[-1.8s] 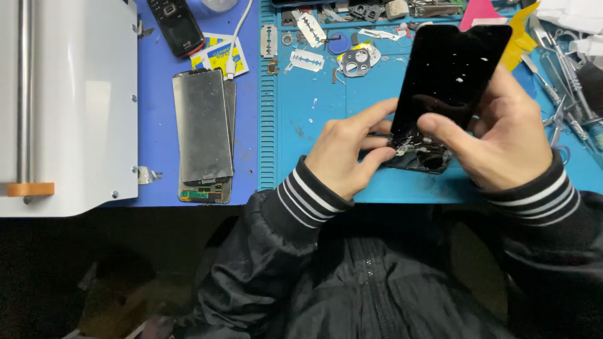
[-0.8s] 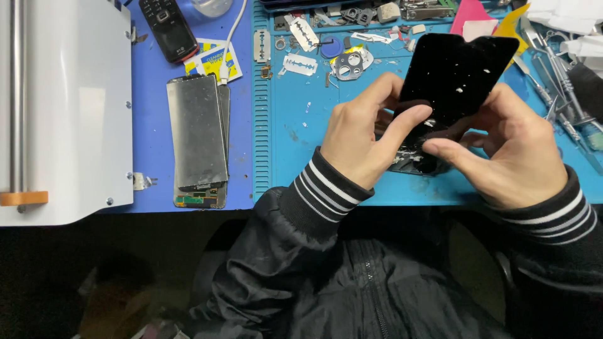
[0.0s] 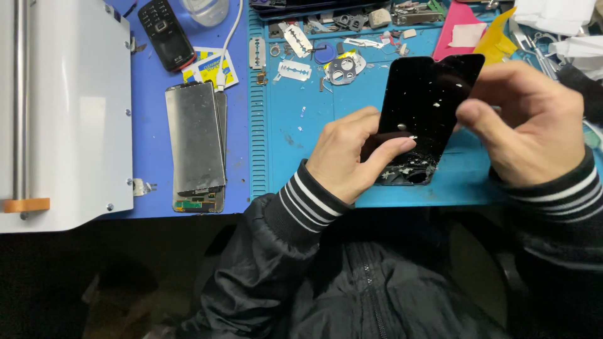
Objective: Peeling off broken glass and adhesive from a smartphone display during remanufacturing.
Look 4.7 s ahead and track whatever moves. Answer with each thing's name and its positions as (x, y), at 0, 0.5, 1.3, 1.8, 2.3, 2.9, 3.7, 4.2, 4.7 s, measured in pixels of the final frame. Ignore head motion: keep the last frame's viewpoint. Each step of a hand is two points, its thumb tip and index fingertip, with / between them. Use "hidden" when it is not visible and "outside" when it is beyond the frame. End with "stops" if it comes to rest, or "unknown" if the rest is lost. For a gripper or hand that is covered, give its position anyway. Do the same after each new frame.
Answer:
cracked black smartphone display: (422, 115) (420, 119) (416, 104) (415, 106) (415, 107) (412, 105) stops
left hand: (409, 140)/(404, 140) (411, 146)/(408, 143) (403, 145)/(397, 131) (400, 145)/(396, 128) (401, 146)/(396, 125) (400, 144)/(392, 128) (398, 157)/(396, 127) (399, 158)/(392, 125) (399, 159)/(396, 118)
right hand: (459, 106)/(462, 80) (426, 181)/(428, 140) (438, 148)/(461, 76) (437, 150)/(434, 111) (430, 165)/(423, 121) (420, 125)/(434, 124) (410, 118)/(427, 114) (410, 125)/(423, 125) (405, 114)/(417, 109)

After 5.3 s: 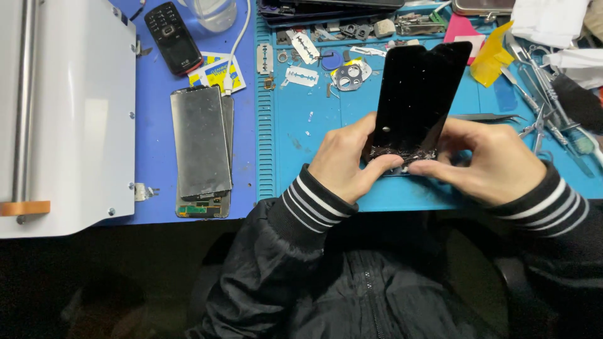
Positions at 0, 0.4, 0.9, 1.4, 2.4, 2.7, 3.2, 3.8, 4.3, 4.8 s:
cracked black smartphone display: (417, 105) (408, 105) (414, 103) (417, 103) (415, 104) (416, 105) (415, 105) (415, 105) (405, 97) (400, 95)
left hand: (401, 156)/(394, 123) (396, 156)/(388, 124) (399, 159)/(392, 126) (401, 159)/(387, 133) (402, 157)/(399, 116) (404, 158)/(397, 125) (402, 159)/(397, 126) (402, 160)/(396, 127) (404, 151)/(402, 119) (371, 87)/(350, 126)
right hand: (413, 173)/(418, 147) (402, 108)/(424, 61) (392, 149)/(431, 61) (404, 153)/(432, 70) (421, 122)/(436, 127) (422, 174)/(429, 157) (430, 176)/(432, 163) (433, 148)/(443, 148) (443, 150)/(440, 154) (440, 136)/(431, 146)

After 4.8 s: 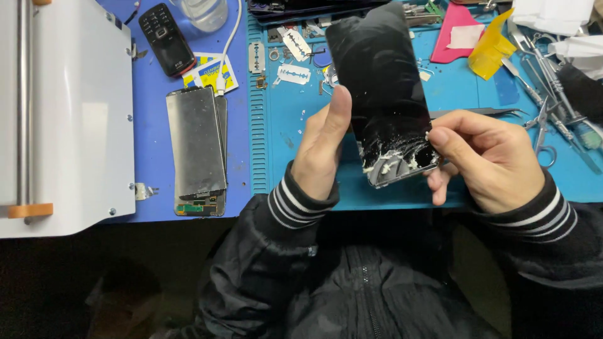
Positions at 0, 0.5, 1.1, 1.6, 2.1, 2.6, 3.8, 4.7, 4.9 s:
cracked black smartphone display: (383, 94) (360, 101) (332, 105) (327, 109) (315, 126) (315, 122) stops
left hand: (342, 91)/(330, 128) (345, 70)/(407, 86) (321, 84)/(378, 80) (323, 92)/(365, 80) (314, 120)/(351, 90) (315, 105)/(346, 85) (322, 103)/(348, 89) (321, 104)/(341, 89) (327, 110)/(344, 90)
right hand: (430, 134)/(422, 144) (404, 125)/(415, 155) (398, 139)/(394, 154) (394, 132)/(398, 158) (392, 125)/(394, 143) (397, 128)/(382, 137) (394, 132)/(387, 145) (399, 134)/(380, 138) (389, 128)/(385, 151)

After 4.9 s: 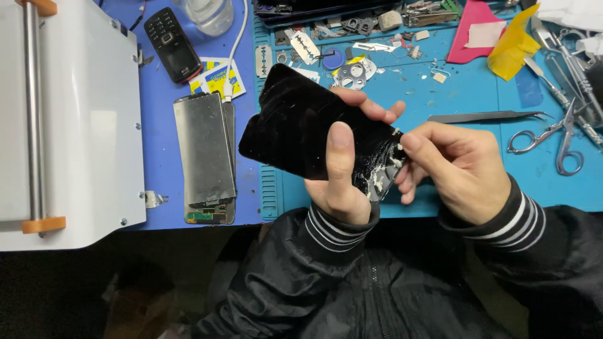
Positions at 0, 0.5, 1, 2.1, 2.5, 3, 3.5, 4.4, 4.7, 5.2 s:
cracked black smartphone display: (322, 134) (321, 134) (326, 131) (324, 125) (346, 121) (353, 123) (342, 126) (340, 123) (370, 125) (347, 122)
left hand: (340, 128)/(360, 103) (339, 125)/(359, 104) (343, 120)/(363, 104) (344, 111)/(360, 97) (384, 122)/(395, 105) (401, 124)/(405, 105) (389, 121)/(381, 96) (378, 139)/(379, 96) (354, 153)/(379, 101) (344, 159)/(397, 99)
right hand: (406, 138)/(400, 161) (415, 144)/(399, 166) (414, 150)/(402, 161) (409, 142)/(402, 149) (406, 136)/(405, 160) (395, 144)/(403, 167) (404, 143)/(397, 146) (401, 147)/(415, 151) (410, 122)/(404, 116) (415, 130)/(409, 127)

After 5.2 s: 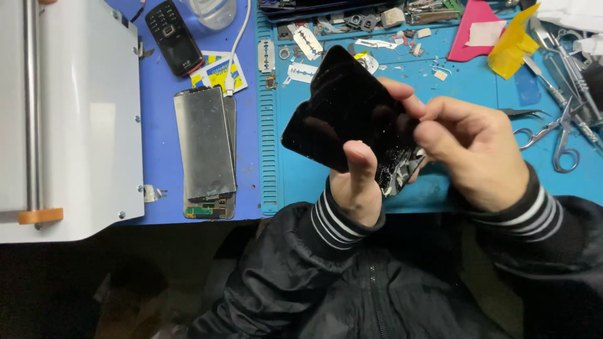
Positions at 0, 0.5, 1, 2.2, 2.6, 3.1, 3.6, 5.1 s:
cracked black smartphone display: (353, 119) (343, 119) (342, 119) (339, 110) (349, 110) (355, 108) (359, 108) (350, 112)
left hand: (354, 153)/(406, 95) (356, 140)/(390, 94) (366, 137)/(384, 93) (360, 130)/(375, 81) (375, 138)/(396, 86) (356, 123)/(394, 81) (376, 138)/(403, 80) (380, 130)/(373, 73)
right hand: (420, 128)/(413, 125) (408, 131)/(408, 134) (410, 130)/(416, 136) (401, 163)/(393, 137) (401, 158)/(394, 96) (409, 174)/(389, 140) (417, 164)/(406, 157) (407, 164)/(407, 133)

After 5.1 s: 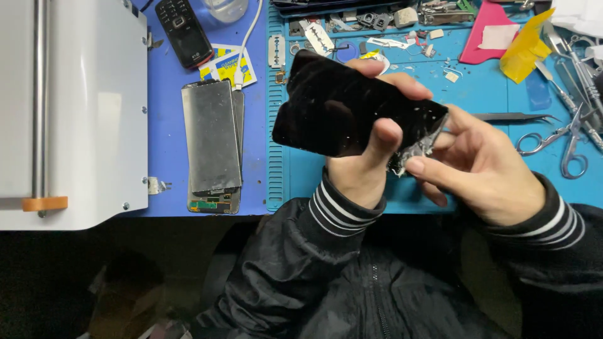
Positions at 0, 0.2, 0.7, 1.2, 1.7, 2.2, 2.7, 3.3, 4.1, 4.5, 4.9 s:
cracked black smartphone display: (356, 111) (367, 118) (368, 117) (365, 126) (371, 135) (371, 129) (378, 127) stops
left hand: (389, 128)/(380, 72) (418, 152)/(389, 78) (416, 149)/(387, 70) (418, 139)/(370, 75) (427, 150)/(368, 100) (416, 141)/(362, 90) (417, 137)/(369, 89) (423, 139)/(369, 90) (421, 132)/(376, 85) (415, 129)/(374, 85) (410, 127)/(372, 84)
right hand: (412, 165)/(412, 134) (418, 148)/(414, 110) (406, 140)/(425, 109) (412, 137)/(418, 90) (403, 162)/(424, 93) (406, 165)/(421, 106) (419, 167)/(413, 112) (404, 166)/(415, 101) (410, 165)/(416, 91) (417, 169)/(411, 95) (410, 172)/(407, 103)

